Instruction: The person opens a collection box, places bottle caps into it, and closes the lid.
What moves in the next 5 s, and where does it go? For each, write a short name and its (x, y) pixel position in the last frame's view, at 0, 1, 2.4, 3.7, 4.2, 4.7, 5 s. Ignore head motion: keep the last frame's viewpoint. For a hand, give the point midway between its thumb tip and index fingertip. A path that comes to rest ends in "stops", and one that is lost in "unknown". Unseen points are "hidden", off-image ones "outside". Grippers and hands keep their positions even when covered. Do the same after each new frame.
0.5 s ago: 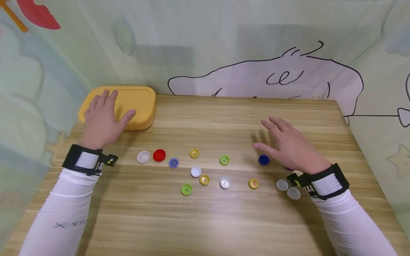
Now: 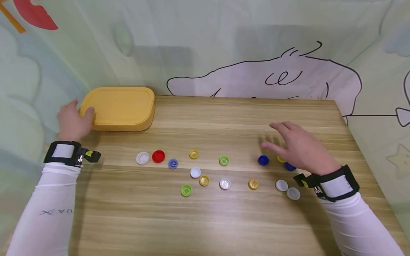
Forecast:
yellow plastic box: (119, 122) (138, 123) (216, 135) (223, 138) stops
yellow box lid: (118, 106) (136, 108) (215, 120) (223, 121) (223, 119) (222, 112) (230, 105)
left hand: (88, 103) (106, 111) (183, 122) (192, 123) (191, 124) (188, 117) (194, 113)

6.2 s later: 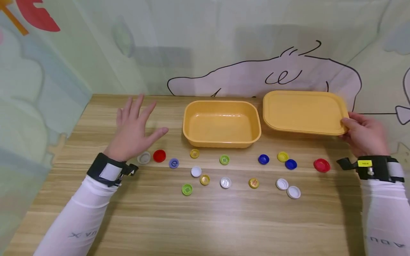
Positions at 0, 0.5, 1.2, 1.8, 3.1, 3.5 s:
yellow box lid: (306, 112) (296, 120) (294, 123) (290, 123) stops
red bottle cap: (322, 166) (322, 166) (322, 166) (322, 166) (317, 152) (293, 127)
left hand: (165, 117) (162, 125) unknown
right hand: (346, 114) (334, 120) (331, 128) (325, 131) (312, 153) (288, 131)

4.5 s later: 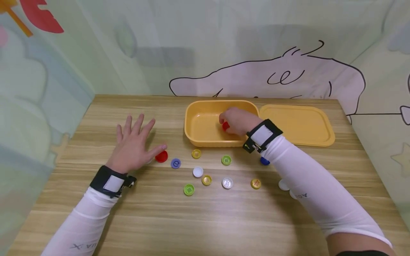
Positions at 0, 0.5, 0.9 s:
left hand: (164, 133) (159, 137) (158, 152)
right hand: (228, 128) (235, 124) (252, 128)

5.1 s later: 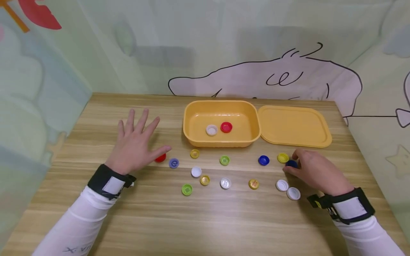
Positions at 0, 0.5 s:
dark blue bottle cap: (291, 164) (295, 155)
right hand: (292, 167) (295, 157)

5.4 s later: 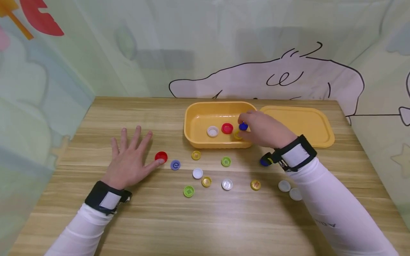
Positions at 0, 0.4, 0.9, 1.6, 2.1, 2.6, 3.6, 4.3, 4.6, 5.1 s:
red bottle cap: (161, 157) (161, 157) (161, 157) (162, 157) (166, 139) (196, 125) (200, 131) stops
left hand: (162, 147) (168, 150) (172, 154) (172, 159) (176, 140) (204, 126) (205, 124) (175, 128) (163, 133) (159, 139)
right hand: (243, 132) (259, 131) (276, 142) (281, 154) (281, 156) (283, 157) (286, 161) (295, 186) (295, 191) (295, 194)

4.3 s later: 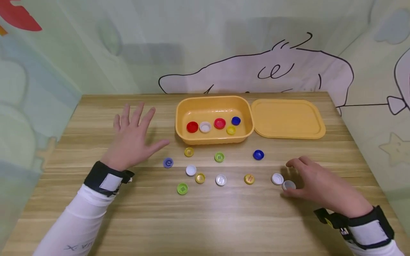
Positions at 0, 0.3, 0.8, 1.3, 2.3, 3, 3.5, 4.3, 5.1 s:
white bottle cap: (289, 186) (289, 186) (289, 185) (292, 171) (227, 109) (209, 112) (209, 117) stops
left hand: (166, 125) (154, 132) (150, 137) (150, 140) unknown
right hand: (288, 179) (288, 184) (288, 187) (291, 173) (229, 115) (212, 116) (216, 114) (269, 152) (273, 180)

